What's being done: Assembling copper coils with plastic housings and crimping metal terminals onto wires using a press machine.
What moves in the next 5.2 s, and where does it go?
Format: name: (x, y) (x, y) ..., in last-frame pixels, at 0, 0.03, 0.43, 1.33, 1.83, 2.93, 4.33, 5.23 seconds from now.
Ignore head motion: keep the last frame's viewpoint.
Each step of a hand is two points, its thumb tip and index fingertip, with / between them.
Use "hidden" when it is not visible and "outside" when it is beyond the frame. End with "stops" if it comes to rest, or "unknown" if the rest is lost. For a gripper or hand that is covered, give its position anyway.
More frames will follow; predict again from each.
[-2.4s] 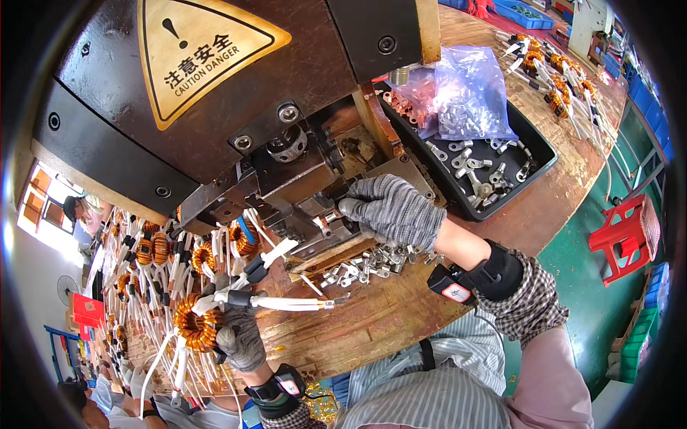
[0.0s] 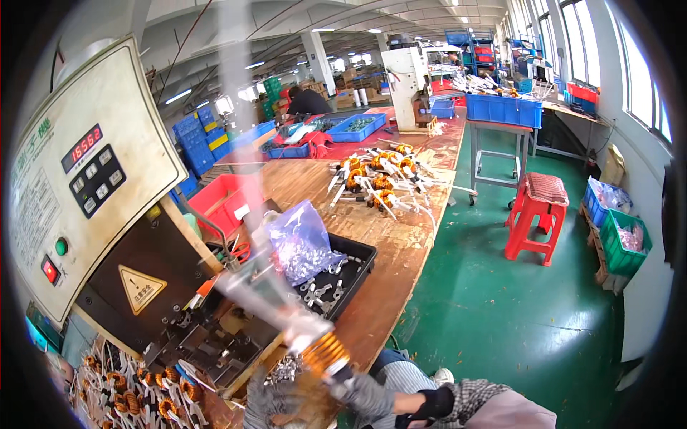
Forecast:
copper coil with white leads: (325, 354) (333, 337) (366, 176) hidden hidden hidden hidden hidden
copper coil with white leads: hidden hidden hidden hidden (143, 375) (176, 374) (176, 374) hidden
left hand: (252, 376)/(278, 377) (261, 381)/(289, 387) outside/(232, 423) (110, 400)/(97, 393) (143, 394)/(142, 401) (131, 423)/(120, 420) (141, 411)/(135, 413) (142, 425)/(134, 428)
right hand: (329, 392)/(322, 383) (336, 382)/(330, 373) (367, 209)/(369, 213) (359, 298)/(354, 289) (363, 296)/(358, 289) (355, 299)/(351, 294) (357, 300)/(353, 294) (360, 297)/(356, 290)

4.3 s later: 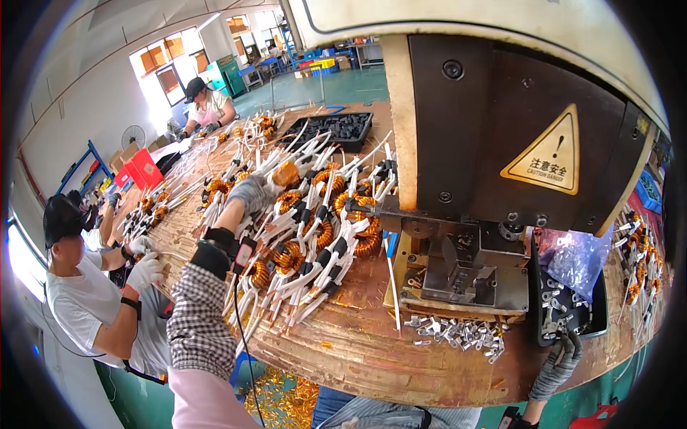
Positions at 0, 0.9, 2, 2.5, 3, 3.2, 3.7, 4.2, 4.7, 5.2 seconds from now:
copper coil with white leads: hidden hidden hidden (308, 130) (361, 170) (361, 170) (361, 170) (361, 170) hidden hidden
left hand: (277, 198)/(267, 192) (260, 205)/(245, 199) (212, 183)/(213, 190) (289, 161)/(292, 158) (219, 202)/(212, 198) (220, 222)/(207, 223) (203, 200)/(201, 202) (218, 232)/(209, 226) (381, 237)/(364, 216) (355, 218)/(352, 199)

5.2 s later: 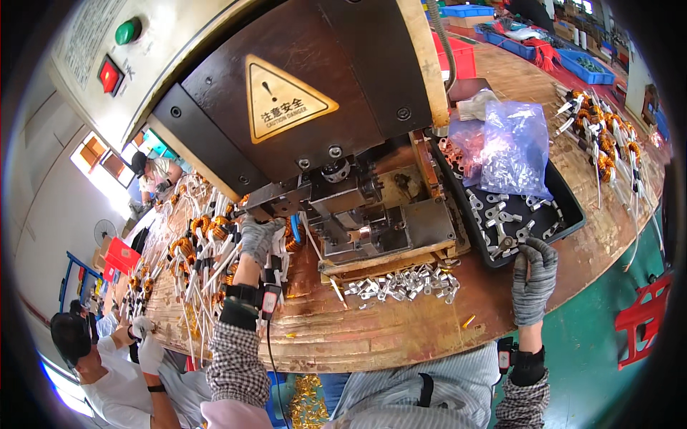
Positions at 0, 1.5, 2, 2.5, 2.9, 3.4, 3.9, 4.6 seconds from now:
copper coil with white leads: hidden (203, 327) (249, 342) (288, 333) (288, 332) (290, 330) (293, 335) (297, 338)
left hand: (279, 221)/(270, 207) (193, 357)/(193, 307) (245, 365)/(234, 315) (256, 341)/(252, 336) (348, 351)/(348, 328) (354, 350)/(349, 326) (377, 339)/(383, 326) (380, 338)/(387, 332)
right hand: (524, 255)/(526, 248) (296, 393)/(299, 344) (338, 387)/(344, 349) (345, 361)/(359, 341) (387, 345)/(388, 329) (383, 305)/(386, 293) (439, 320)/(448, 315) (441, 314)/(446, 310)

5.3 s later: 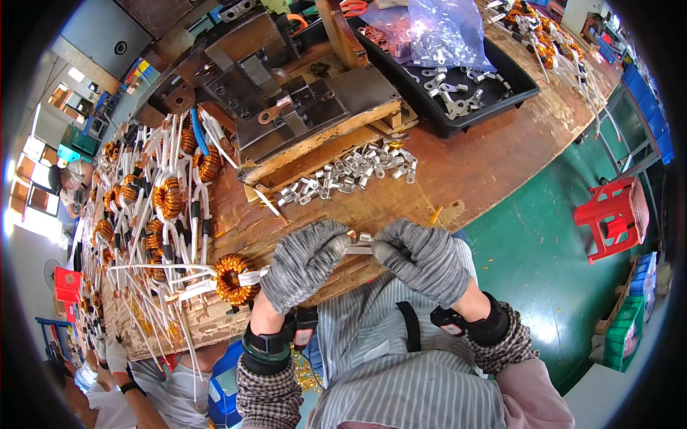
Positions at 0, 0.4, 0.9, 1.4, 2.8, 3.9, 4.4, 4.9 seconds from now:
small silver terminal lug: (365, 237) (362, 234) (362, 235) (363, 235) (357, 236) (348, 229) (288, 187) (325, 201)
left hand: (342, 248)/(343, 234) (341, 249)/(342, 232) (345, 248)/(346, 237) (348, 244)/(350, 238) (342, 249)/(344, 237) (332, 234)/(338, 229) (271, 192)/(277, 184) (378, 252)/(380, 220)
right hand: (380, 253)/(383, 245) (377, 248)/(381, 240) (378, 244)/(375, 243) (385, 233)/(376, 234) (377, 241)/(371, 236) (379, 242)/(386, 206) (373, 252)/(395, 245) (375, 242)/(387, 229)

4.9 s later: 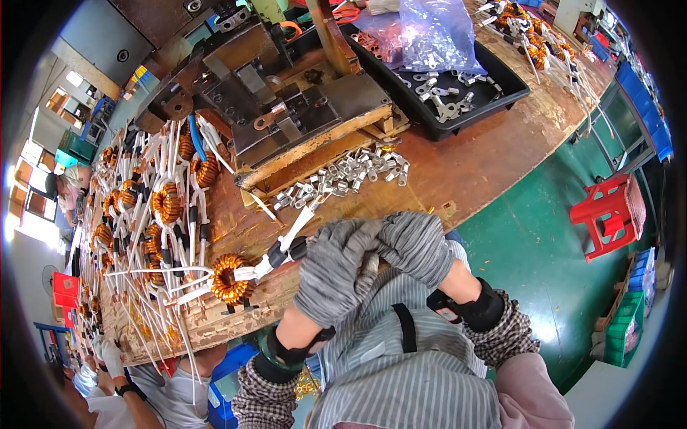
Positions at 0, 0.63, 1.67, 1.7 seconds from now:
left hand: (371, 254)/(371, 222) (368, 241)/(368, 220) (374, 239)/(373, 222) (373, 239)/(372, 222)
right hand: (368, 245)/(380, 231) (404, 179)/(398, 170) (398, 239)/(398, 226) (397, 239)/(397, 225)

